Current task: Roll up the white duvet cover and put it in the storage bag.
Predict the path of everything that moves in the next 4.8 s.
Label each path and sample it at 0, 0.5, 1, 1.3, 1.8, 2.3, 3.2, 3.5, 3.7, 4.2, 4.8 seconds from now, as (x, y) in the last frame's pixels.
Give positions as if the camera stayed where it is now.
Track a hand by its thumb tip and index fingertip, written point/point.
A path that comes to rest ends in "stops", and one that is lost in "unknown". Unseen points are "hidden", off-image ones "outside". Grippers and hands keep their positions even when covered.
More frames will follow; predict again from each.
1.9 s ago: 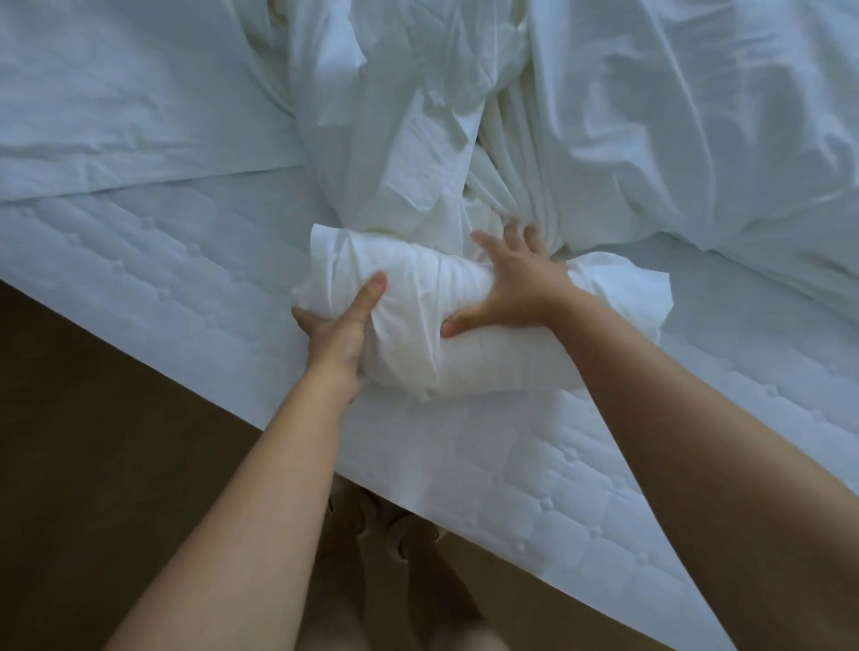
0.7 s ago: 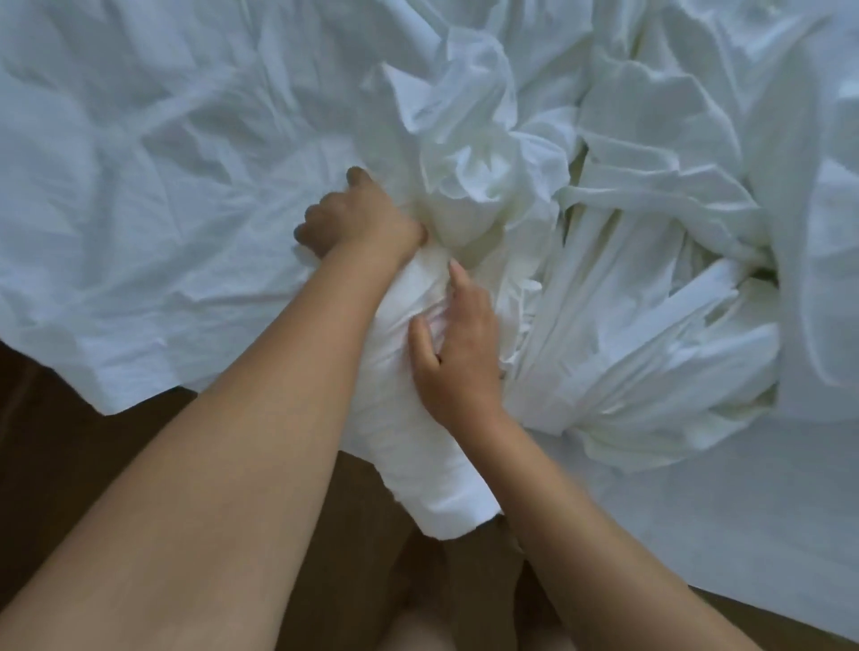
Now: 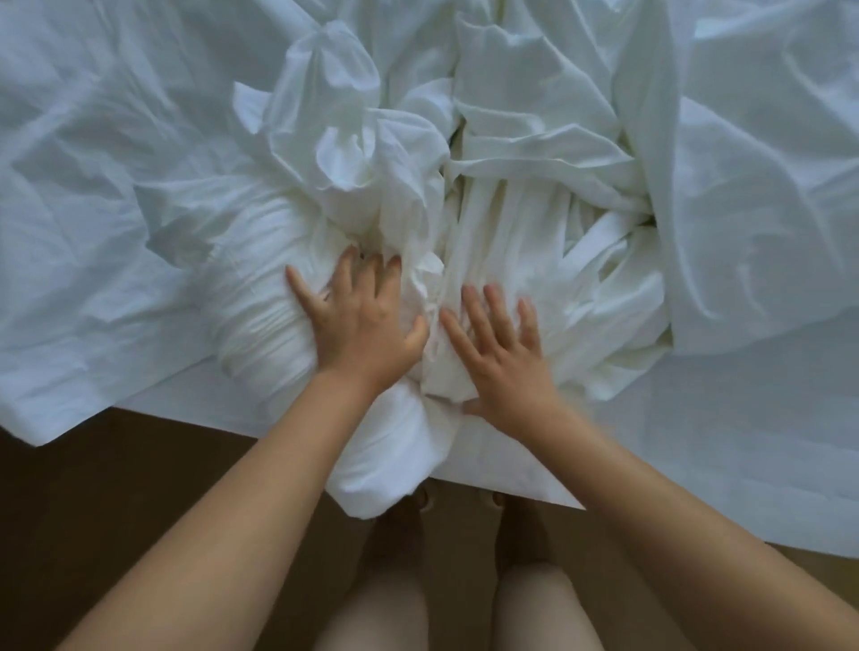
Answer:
white duvet cover: (342, 289) (442, 315) (472, 331) (445, 336) (599, 344) (808, 328) (705, 308) (641, 338) (564, 320) (416, 376) (289, 452)
crumpled off-white bed sheet: (604, 161) (639, 151) (654, 153) (638, 160) (723, 107) (783, 92) (701, 109) (662, 146) stops
left hand: (426, 319)/(391, 276) (463, 375)/(448, 267) (518, 365)/(473, 272) (487, 358)/(464, 294) (754, 393)/(779, 261) outside outside (749, 363)/(742, 244) (611, 390)/(610, 276) (436, 391)/(430, 364) (276, 476)/(281, 475)
right hand: (459, 409)/(455, 309) (635, 331)/(676, 318) (648, 356)/(686, 323) (562, 412)/(528, 344) outside outside outside outside (694, 377)/(694, 282) (474, 394)/(452, 342) (270, 467)/(265, 411)

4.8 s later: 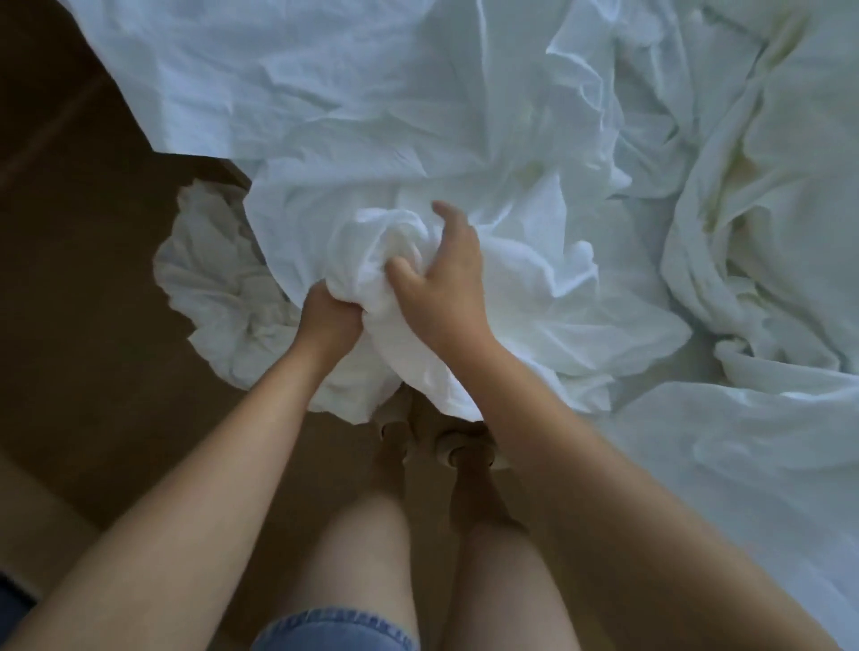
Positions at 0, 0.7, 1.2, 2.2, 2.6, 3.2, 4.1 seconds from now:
white duvet cover: (403, 268) (345, 264) (605, 304) outside (639, 610) (511, 549) (498, 497)
left hand: (370, 288)/(374, 288) (380, 292)/(314, 231) (723, 462)/(761, 156) outside/(827, 343) (767, 646)/(686, 383) (603, 413)/(588, 455) (567, 551)/(502, 288)
right hand: (401, 262)/(415, 218) (416, 300)/(388, 252) (733, 285)/(715, 290) (776, 582)/(780, 435) (846, 447)/(682, 364) (524, 557)/(638, 364) (583, 424)/(582, 374)

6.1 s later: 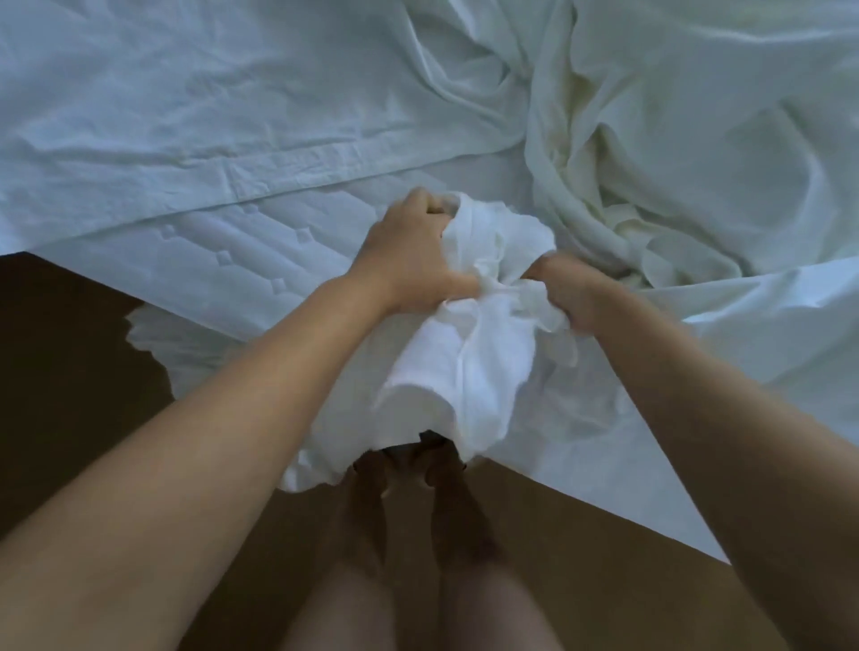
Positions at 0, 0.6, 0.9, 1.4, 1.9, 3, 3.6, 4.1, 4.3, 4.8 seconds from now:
white duvet cover: (456, 336) (435, 314) (416, 320) (397, 311) (405, 292) (428, 317) (403, 325) (425, 339) (403, 318) (390, 295)
left hand: (497, 279)/(473, 230) (462, 309)/(431, 200) (447, 296)/(423, 275) (434, 326)/(422, 184) (439, 228)/(419, 150) (431, 310)/(426, 198) (427, 248)/(426, 244) (412, 353)/(433, 252) (408, 298)/(432, 214) (363, 270)/(315, 159)
right hand: (513, 284)/(503, 293) (439, 332)/(530, 262) (445, 324)/(455, 272) (469, 234)/(500, 234) (412, 301)/(505, 214) (499, 247)/(531, 232) (458, 219)/(471, 233) (476, 207)/(501, 238) (403, 341)/(506, 223) (393, 250)/(429, 171)

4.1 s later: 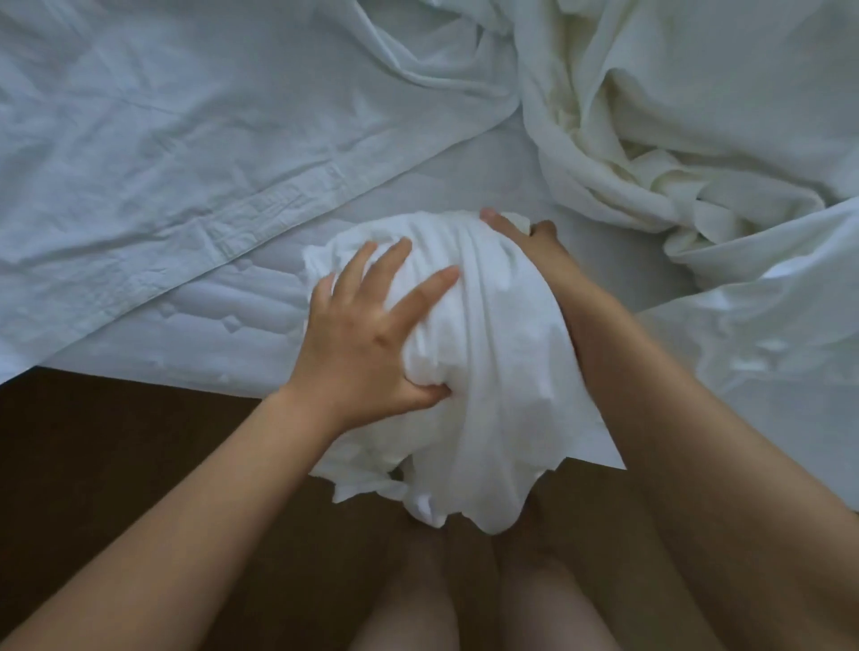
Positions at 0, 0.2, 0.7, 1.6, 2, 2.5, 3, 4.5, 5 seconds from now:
white duvet cover: (463, 362) (438, 357) (414, 327) (403, 332) (436, 315) (427, 336) (434, 359) (428, 373) (379, 344)
left hand: (456, 391)/(451, 270) (437, 333)/(437, 225) (379, 312)/(293, 197) (341, 222)/(277, 168) (446, 270)/(345, 139) (409, 227)/(357, 205) (437, 338)/(326, 213) (481, 359)/(285, 221) (380, 232)/(249, 149)
right hand: (483, 202)/(516, 223) (447, 390)/(530, 220) (406, 280)/(421, 175) (356, 290)/(405, 166) (421, 189)/(548, 90) (434, 236)/(473, 175) (432, 214)/(498, 186) (457, 273)/(503, 205) (370, 346)/(442, 206)

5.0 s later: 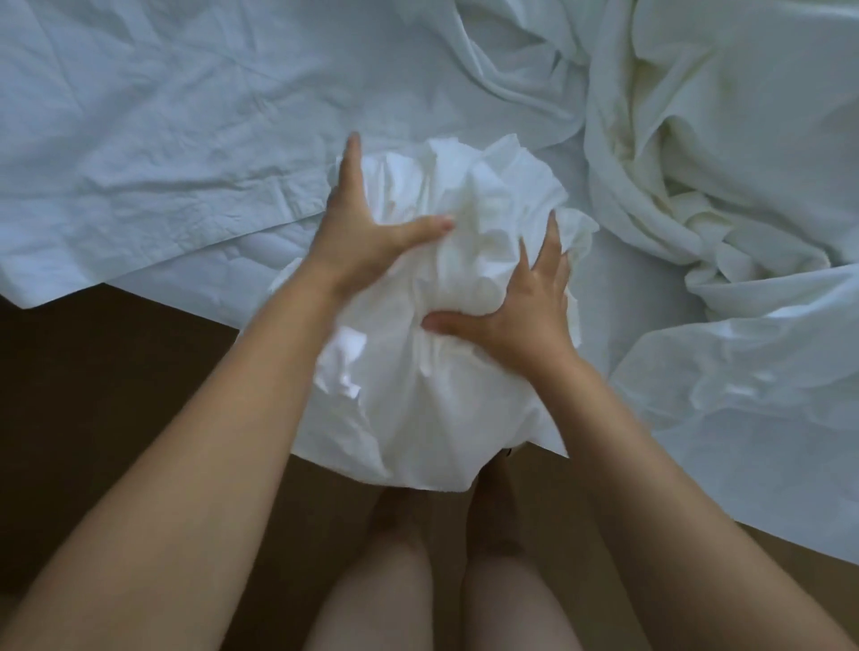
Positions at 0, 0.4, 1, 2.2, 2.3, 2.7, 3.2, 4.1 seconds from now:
white duvet cover: (429, 315) (444, 294) (446, 250) (477, 287) (477, 341) (489, 307) (495, 245) (459, 154)
left hand: (454, 218)/(351, 126) (493, 270)/(448, 139) (467, 241)/(430, 65) (479, 210)/(400, 192) (483, 249)/(404, 226) (495, 183)/(367, 141) (536, 241)/(475, 155) (342, 106)/(329, 137)
right hand: (423, 315)/(505, 207) (454, 200)/(550, 136) (452, 209)/(535, 107) (499, 214)/(567, 169) (507, 260)/(554, 225) (527, 202)/(575, 193) (498, 235)/(583, 172) (408, 137)/(526, 57)

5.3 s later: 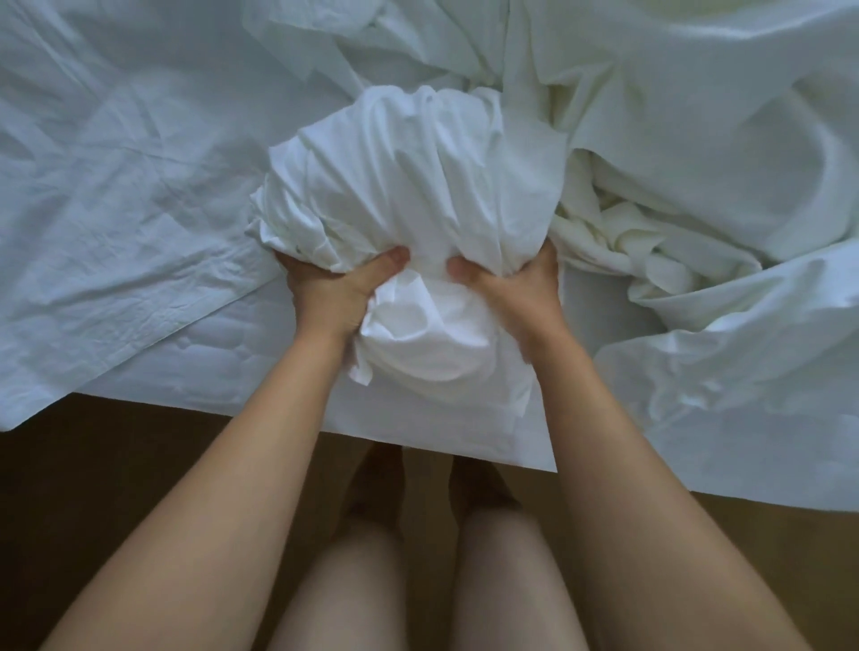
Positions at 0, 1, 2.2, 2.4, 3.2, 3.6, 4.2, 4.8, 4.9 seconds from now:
white duvet cover: (429, 242) (404, 234) outside outside outside outside outside outside outside
left hand: (405, 247)/(327, 230) (374, 245)/(321, 227) outside outside outside outside outside outside outside
right hand: (431, 253)/(524, 225) (421, 254)/(474, 215) outside outside outside outside outside outside outside

